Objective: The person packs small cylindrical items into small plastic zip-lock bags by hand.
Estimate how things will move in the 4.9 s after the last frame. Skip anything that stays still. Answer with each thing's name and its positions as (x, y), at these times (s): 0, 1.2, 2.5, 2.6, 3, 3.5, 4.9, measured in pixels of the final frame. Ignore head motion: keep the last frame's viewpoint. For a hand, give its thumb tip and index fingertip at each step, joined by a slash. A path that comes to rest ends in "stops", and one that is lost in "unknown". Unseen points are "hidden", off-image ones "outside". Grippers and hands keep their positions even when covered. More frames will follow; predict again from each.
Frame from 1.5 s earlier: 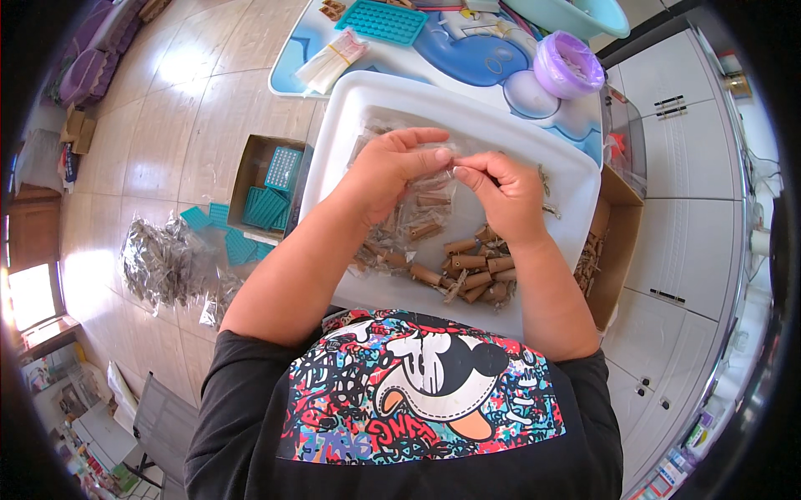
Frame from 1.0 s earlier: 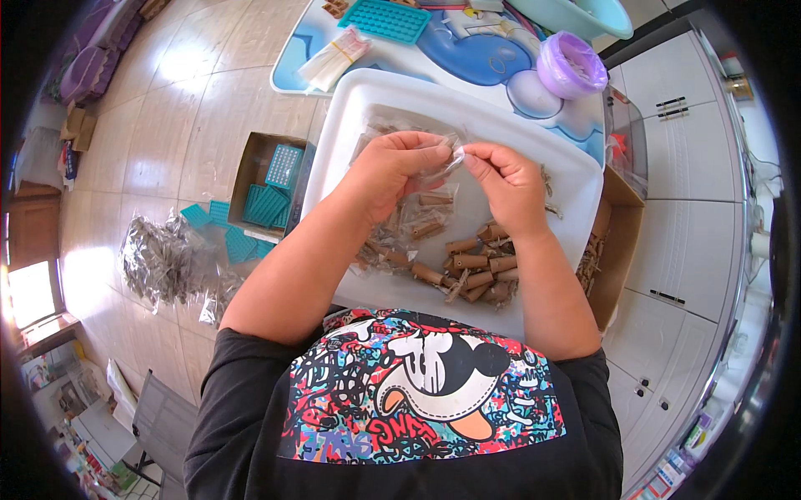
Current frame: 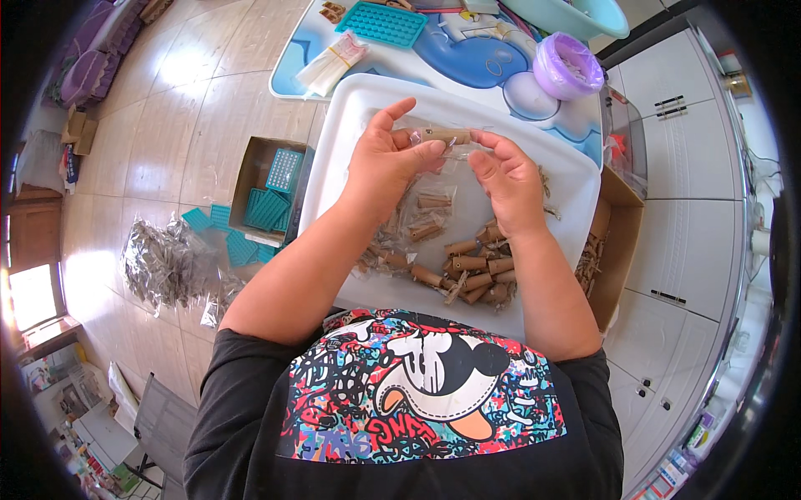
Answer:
clear zip bag with brown tube: (442, 142) (447, 178) (458, 189) (459, 194) (458, 180) (458, 175) (457, 172)
left hand: (441, 148)/(419, 112) (452, 150)/(457, 147) (453, 161)/(459, 156) (459, 167)/(463, 162) (444, 151)/(451, 149) (440, 149)/(445, 146) (436, 149)/(443, 146)
right hand: (470, 154)/(469, 136) (469, 156)/(467, 154) (465, 157)/(470, 148) (462, 157)/(469, 152) (551, 126)/(539, 130) (484, 147)/(482, 150) (488, 141)/(480, 146)

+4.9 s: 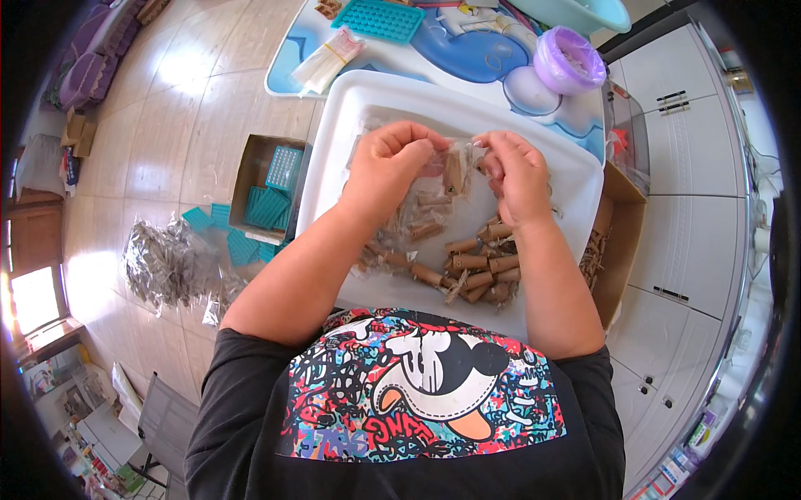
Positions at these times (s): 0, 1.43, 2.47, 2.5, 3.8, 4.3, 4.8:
brown cylindrical tube: hidden (457, 143) hidden hidden (447, 168) (476, 134) (466, 138)
thin metal clip: hidden (494, 123) (463, 137) (463, 137) (453, 180) (473, 152) (465, 158)
left hand: (434, 146)/(442, 143) (453, 144)/(461, 145) (458, 152)/(454, 131) (461, 155)/(456, 132) (451, 148)/(455, 155) (307, 68)/(286, 47) (281, 72)/(276, 66)
right hand: (487, 137)/(480, 142) (521, 121)/(492, 142) (500, 129)/(487, 137) (498, 130)/(485, 139) (469, 155)/(469, 147) (497, 138)/(494, 129) (489, 141)/(486, 129)

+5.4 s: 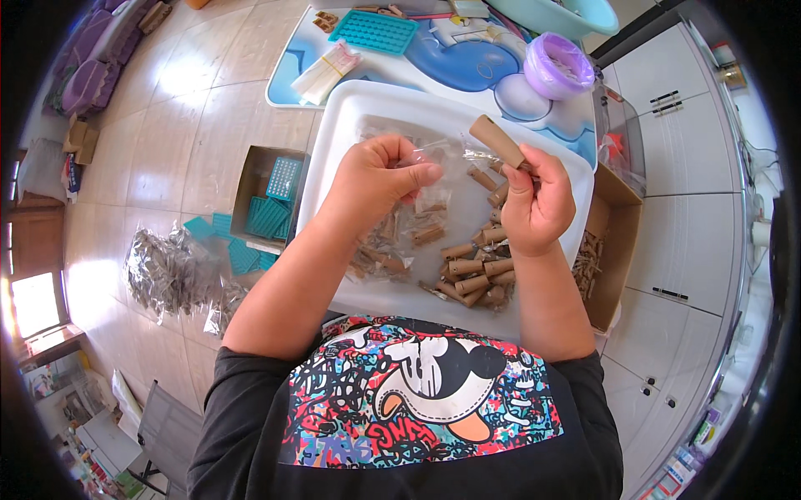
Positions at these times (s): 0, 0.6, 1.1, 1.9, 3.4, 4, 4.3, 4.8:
brown cylindrical tube: (497, 140) (454, 151) hidden hidden (448, 170) (443, 178) (445, 188) (436, 159)
thin metal clip: (483, 156) (458, 166) (439, 171) (446, 167) hidden hidden hidden hidden
small clear zip bag: (436, 162) (417, 154) (432, 184) (430, 181) (447, 168) (443, 178) (445, 182) (444, 165)
left hand: (438, 169)/(421, 168) (431, 159)/(421, 151) (443, 182)/(443, 163) (435, 169)/(430, 137) (441, 186)/(438, 159) (444, 175)/(449, 169) (447, 180)/(450, 176) (433, 161)/(437, 157)
right hand: (507, 161)/(524, 147) (472, 167)/(479, 151) (455, 182)/(450, 173) (454, 166)/(453, 171) (471, 161)/(466, 168) (465, 162)/(460, 156) (462, 165)/(462, 167) (459, 173)/(462, 152)

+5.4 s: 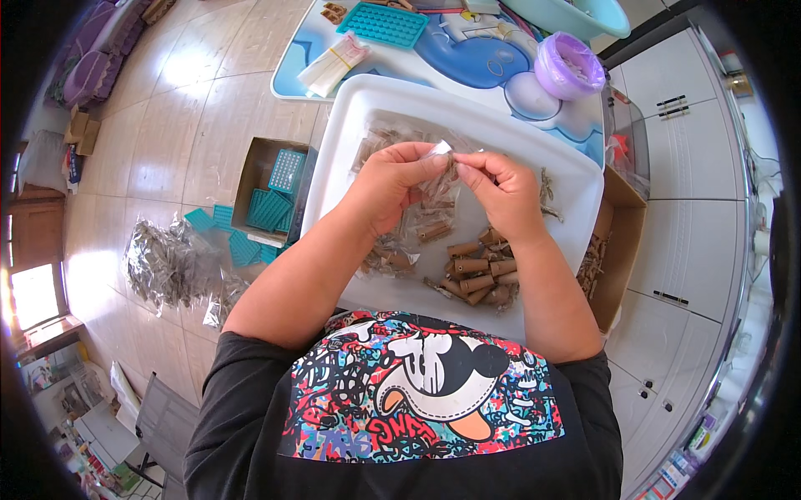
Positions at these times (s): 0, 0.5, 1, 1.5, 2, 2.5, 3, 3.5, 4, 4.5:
brown cylindrical tube: (437, 174) (436, 168) (439, 182) (458, 204) (453, 190) (455, 190) (448, 185) (399, 195) hidden hidden
small clear zip bag: (438, 170) (437, 167) (441, 182) (458, 204) (455, 188) (456, 189) (448, 184) (399, 195) hidden hidden
thin metal clip: hidden hidden hidden hidden hidden hidden hidden hidden (529, 176) (499, 127)
left hand: (441, 156)/(444, 153) (431, 144)/(441, 144) (442, 153)/(444, 151) (459, 177)/(464, 172) (443, 158)/(449, 156) (435, 160)/(444, 156) (436, 166)/(436, 155) (501, 265)/(504, 250) (465, 188)/(464, 173) (458, 174)/(458, 156)
right hand: (461, 173)/(458, 157) (481, 155)/(486, 144) (461, 176)/(463, 167) (464, 161)/(471, 157) (501, 147)/(496, 149) (481, 161)/(477, 159) (469, 161)/(468, 167) (571, 124)/(554, 124) (550, 134)/(524, 140) (511, 144)/(507, 146)

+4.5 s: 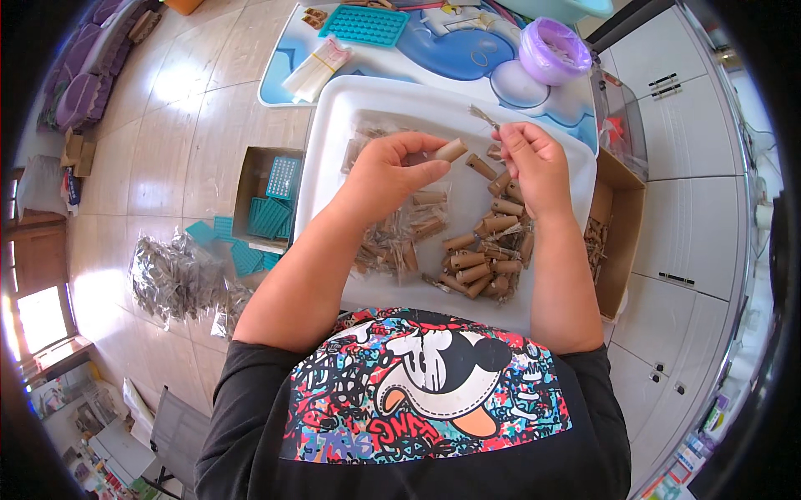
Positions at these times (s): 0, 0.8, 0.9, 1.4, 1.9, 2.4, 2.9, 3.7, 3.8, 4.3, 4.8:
brown cylindrical tube: (449, 151) (455, 149) (455, 155) (455, 146) (457, 143) (497, 119) (504, 115) (471, 131) (463, 141) (442, 148) (437, 165)
thin metal clip: (484, 117) (459, 164) (458, 170) (452, 160) (452, 158) (487, 134) (493, 129) (466, 147) (460, 156) (455, 171) (451, 168)
small clear zip bag: hidden hidden hidden hidden (274, 80) (427, 156) (433, 151) (431, 156) (426, 149) (435, 165) (438, 165)
left hand: (447, 168)/(446, 150) (446, 156)/(447, 145) (448, 162)/(448, 146) (297, 77)/(271, 73) (267, 87)/(263, 82) (418, 142)/(413, 146) (421, 151)/(417, 151) (427, 153)/(425, 146) (434, 158)/(430, 147) (442, 154)/(449, 155) (445, 156)/(453, 156)
right hand: (498, 134)/(494, 136) (469, 161)/(469, 152) (466, 162)/(466, 148) (469, 153)/(469, 138) (470, 151)/(469, 135) (516, 133)/(511, 116) (520, 129)/(516, 114) (490, 142)/(487, 125) (482, 150)/(479, 132) (464, 160)/(462, 146) (462, 157)/(461, 155)

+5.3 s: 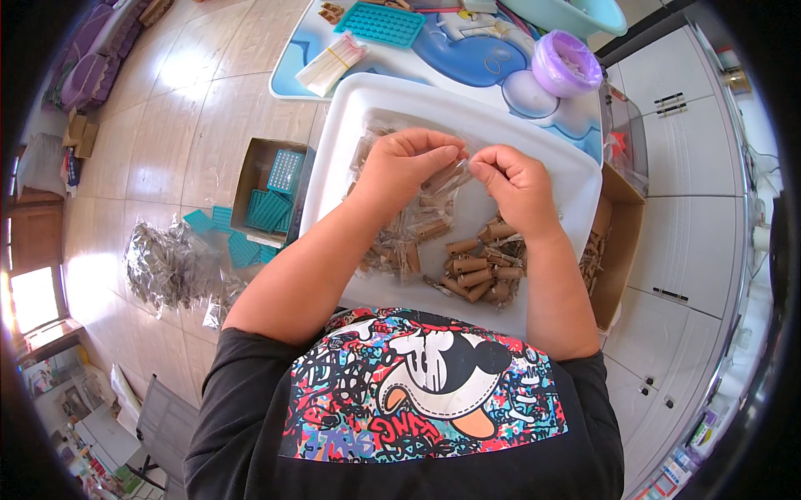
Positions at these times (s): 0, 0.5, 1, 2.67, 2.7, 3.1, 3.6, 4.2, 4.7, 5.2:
brown cylindrical tube: (442, 175) (456, 189) (442, 171) hidden hidden hidden hidden hidden hidden hidden
small clear zip bag: (446, 179) (457, 190) (448, 170) hidden hidden hidden hidden hidden hidden hidden
clear zip bag with brown tube: (432, 231) (432, 231) (432, 231) (432, 231) (432, 231) (432, 231) (443, 225) (457, 165) (449, 164) hidden
left hand: (453, 148)/(459, 146) (465, 168)/(470, 162) (441, 142)/(448, 137) (472, 169)/(481, 158) (477, 175)/(482, 167) (448, 203)/(442, 195) (430, 229)/(427, 212) (445, 183)/(447, 158) (434, 181)/(430, 160) (488, 178)/(494, 169)
right hand: (475, 165)/(476, 164) (471, 150)/(475, 151) (550, 125)/(536, 127) (602, 124)/(590, 122) (601, 125)/(589, 123) (574, 118)/(565, 120) (542, 120)/(531, 122) (465, 179)/(465, 158) (480, 134)/(476, 132) (545, 110)/(533, 110)

